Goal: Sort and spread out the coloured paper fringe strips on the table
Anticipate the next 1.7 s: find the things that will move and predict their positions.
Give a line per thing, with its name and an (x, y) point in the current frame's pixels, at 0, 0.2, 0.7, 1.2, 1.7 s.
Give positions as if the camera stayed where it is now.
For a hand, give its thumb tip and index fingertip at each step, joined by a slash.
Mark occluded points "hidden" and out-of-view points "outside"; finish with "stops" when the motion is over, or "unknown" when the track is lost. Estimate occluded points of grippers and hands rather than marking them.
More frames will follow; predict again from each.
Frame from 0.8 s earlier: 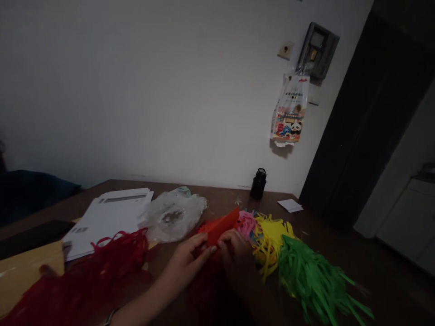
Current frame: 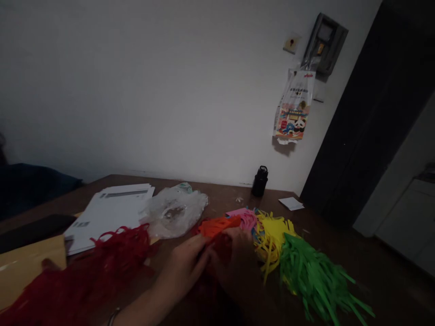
orange paper fringe sheet: (217, 227) (218, 230) (219, 236) (229, 235) (226, 245)
left hand: (209, 247)/(213, 252) (210, 249)/(216, 250) (205, 254)/(215, 251) (214, 239)/(226, 237) (216, 234)/(221, 238)
right hand: (216, 247)/(221, 237) (232, 238)/(224, 233) (236, 231)/(231, 240) (248, 226)/(242, 228) (244, 239)/(238, 232)

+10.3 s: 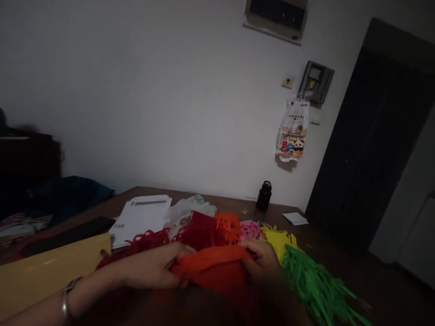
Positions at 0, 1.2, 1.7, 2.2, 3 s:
orange paper fringe sheet: (214, 270) outside (215, 275) (195, 305) (187, 321)
left hand: (182, 291)/(191, 294) outside (176, 291)/(179, 288) (140, 306)/(152, 281) outside/(133, 314)
right hand: (242, 253)/(232, 257) outside (255, 261)/(251, 255) outside outside

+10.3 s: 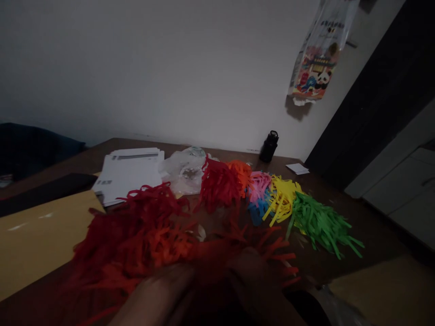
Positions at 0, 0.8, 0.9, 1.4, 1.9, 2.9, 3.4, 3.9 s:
orange paper fringe sheet: (209, 258) (209, 253) (209, 252) (202, 252) (204, 256) (202, 259) (204, 256) (201, 253)
right hand: (232, 269)/(225, 276) (229, 239)/(225, 239) (228, 239)/(224, 235) (206, 270)/(208, 271) (231, 249)/(228, 252) (209, 274)/(215, 276) (226, 252)/(225, 262) (206, 260)/(210, 269)

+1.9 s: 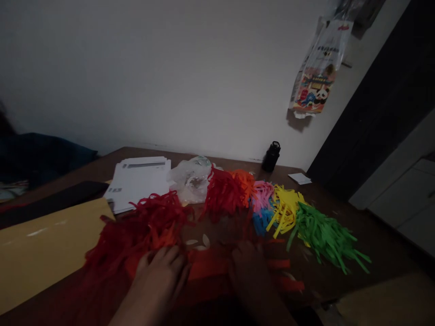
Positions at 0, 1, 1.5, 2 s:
left hand: (185, 263)/(185, 267) (194, 281)/(198, 288) (185, 271)/(190, 273) (195, 278)/(202, 280)
right hand: (235, 260)/(233, 263) (214, 285)/(220, 287) (231, 263)/(230, 273) (212, 271)/(215, 280)

